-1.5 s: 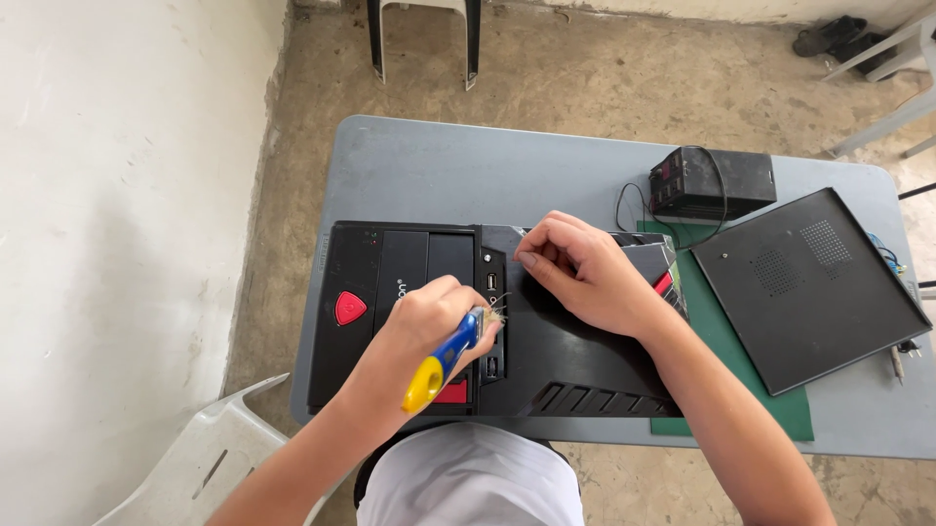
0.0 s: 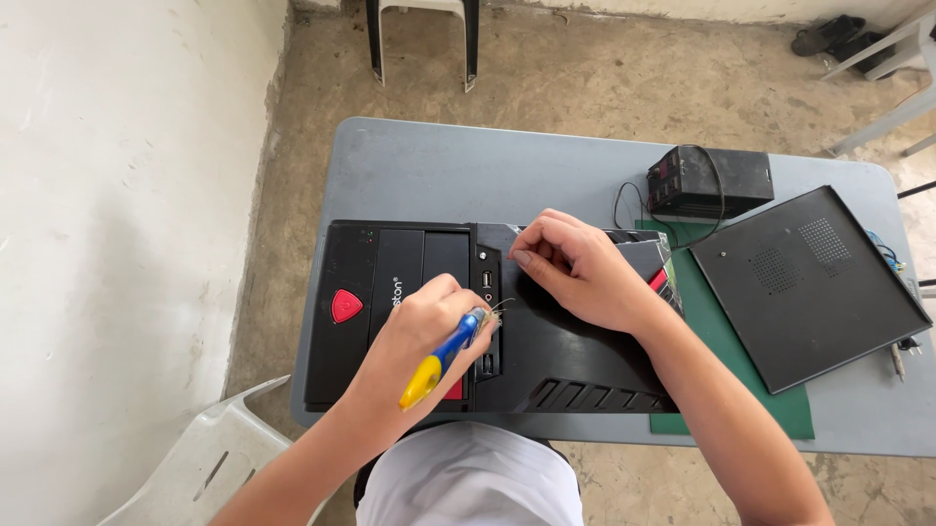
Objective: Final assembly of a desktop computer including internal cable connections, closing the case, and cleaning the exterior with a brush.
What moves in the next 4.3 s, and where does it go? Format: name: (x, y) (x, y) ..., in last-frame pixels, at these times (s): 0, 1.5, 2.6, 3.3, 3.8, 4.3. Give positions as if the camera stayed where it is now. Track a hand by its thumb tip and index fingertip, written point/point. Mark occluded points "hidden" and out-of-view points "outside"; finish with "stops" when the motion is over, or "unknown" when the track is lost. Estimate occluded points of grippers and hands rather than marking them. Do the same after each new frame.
blue and yellow paintbrush: (452, 346) (458, 355) (454, 333) (456, 331) (455, 330) (368, 379)
left hand: (494, 332)/(483, 343) (497, 344)/(482, 352) (495, 338)/(487, 340) (496, 333)/(477, 342) (489, 329)/(485, 341) (479, 308)/(488, 297)

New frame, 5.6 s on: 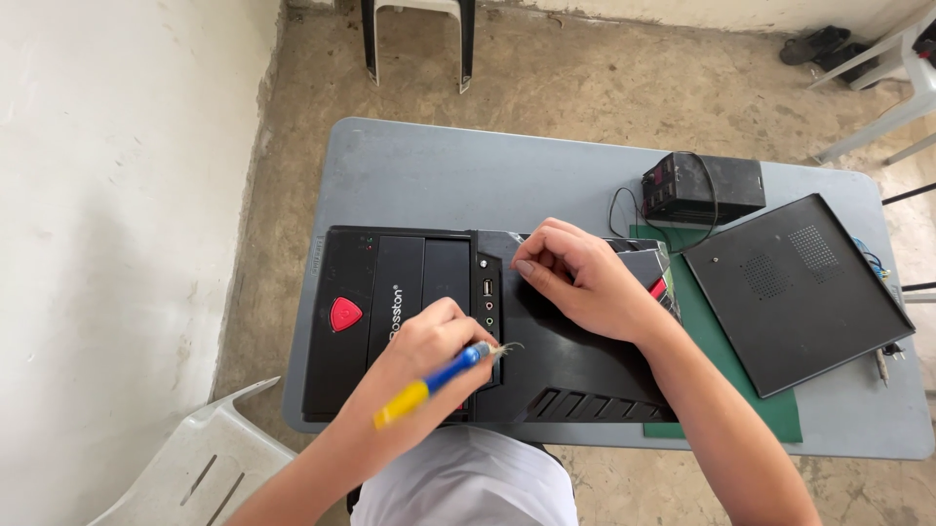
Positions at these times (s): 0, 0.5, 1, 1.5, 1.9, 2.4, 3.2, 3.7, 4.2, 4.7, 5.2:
blue and yellow paintbrush: (446, 374) (469, 363) (436, 338) (460, 369) (444, 372) (605, 324) (608, 278) (478, 263) (341, 286) (433, 208) (563, 247)
black and red computer case: (491, 326) (491, 326) (491, 325) (491, 326) (491, 324) (482, 338) (482, 332) (470, 329) (432, 324) (440, 319) (474, 320)
left hand: (493, 352)/(494, 356) (496, 350)/(493, 360) (486, 350)/(491, 360) (495, 381)/(486, 391) (486, 378)/(494, 387) (508, 345)/(478, 360) (350, 357)/(305, 291) (318, 358)/(303, 294) (248, 407)/(297, 298) (259, 404)/(302, 296) (319, 351)/(309, 293)
right hand: (523, 265)/(520, 273) (523, 264)/(521, 272) (521, 265)/(519, 273) (522, 264)/(518, 273) (524, 264)/(519, 273) (506, 384)/(498, 324) (559, 281)/(564, 277) (414, 296)/(424, 290) (310, 319)/(312, 311) (403, 248)/(411, 248) (494, 264)/(502, 264)

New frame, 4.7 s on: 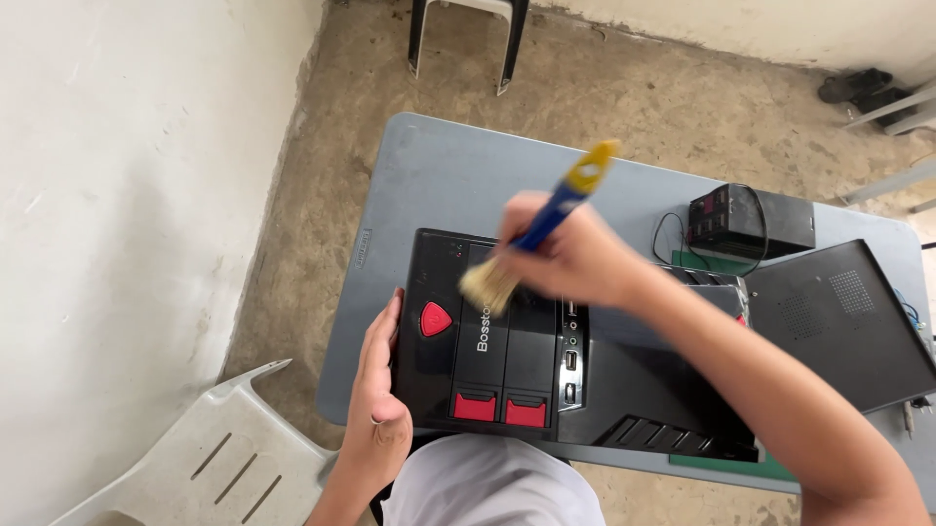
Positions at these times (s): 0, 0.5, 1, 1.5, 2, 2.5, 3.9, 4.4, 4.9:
blue and yellow paintbrush: (541, 226) (678, 281) (621, 337) (774, 245) (813, 296) (876, 380) (639, 437) (637, 437) (650, 410)
black and red computer case: (573, 345) (587, 346) (586, 349) (590, 350) (587, 354) (585, 354) (558, 331) stops
left hand: (381, 409)/(394, 297) (419, 357)/(402, 295) (420, 355)/(403, 296) (425, 357)/(403, 298) (420, 360)/(400, 300) (420, 359)/(398, 300) (409, 399)/(413, 366) (420, 392)/(427, 371) (418, 389)/(426, 398)
right hand: (505, 262)/(514, 263) (601, 290)/(609, 290) (569, 337)/(575, 337) (693, 250)/(705, 259) (741, 315)/(754, 327) (798, 375)/(817, 402) (607, 416)/(616, 417) (616, 411)/(618, 401) (625, 407)/(619, 406)

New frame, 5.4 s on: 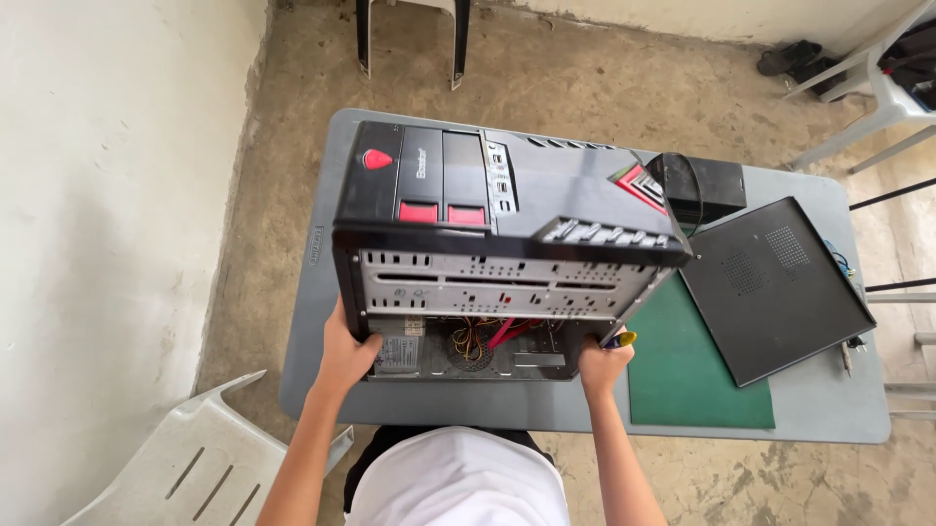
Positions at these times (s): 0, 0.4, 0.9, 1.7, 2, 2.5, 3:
blue and yellow paintbrush: (617, 339) (613, 305) (612, 264) (600, 292) (595, 305) (591, 307) (592, 320)
black and red computer case: (497, 263) (496, 240) (491, 217) (474, 256) (470, 285) (467, 298) (465, 306)
left hand: (364, 337)/(354, 274) (367, 286)/(358, 223) (373, 252)/(362, 193) (361, 292)/(353, 233) (360, 315)/(355, 258) (361, 326)/(354, 269) (371, 327)/(346, 284)
right hand: (594, 339)/(587, 332) (600, 302)/(593, 303) (601, 272)/(599, 280) (594, 304)/(590, 315) (593, 324)/(586, 333) (593, 333)/(583, 339) (576, 323)/(589, 351)

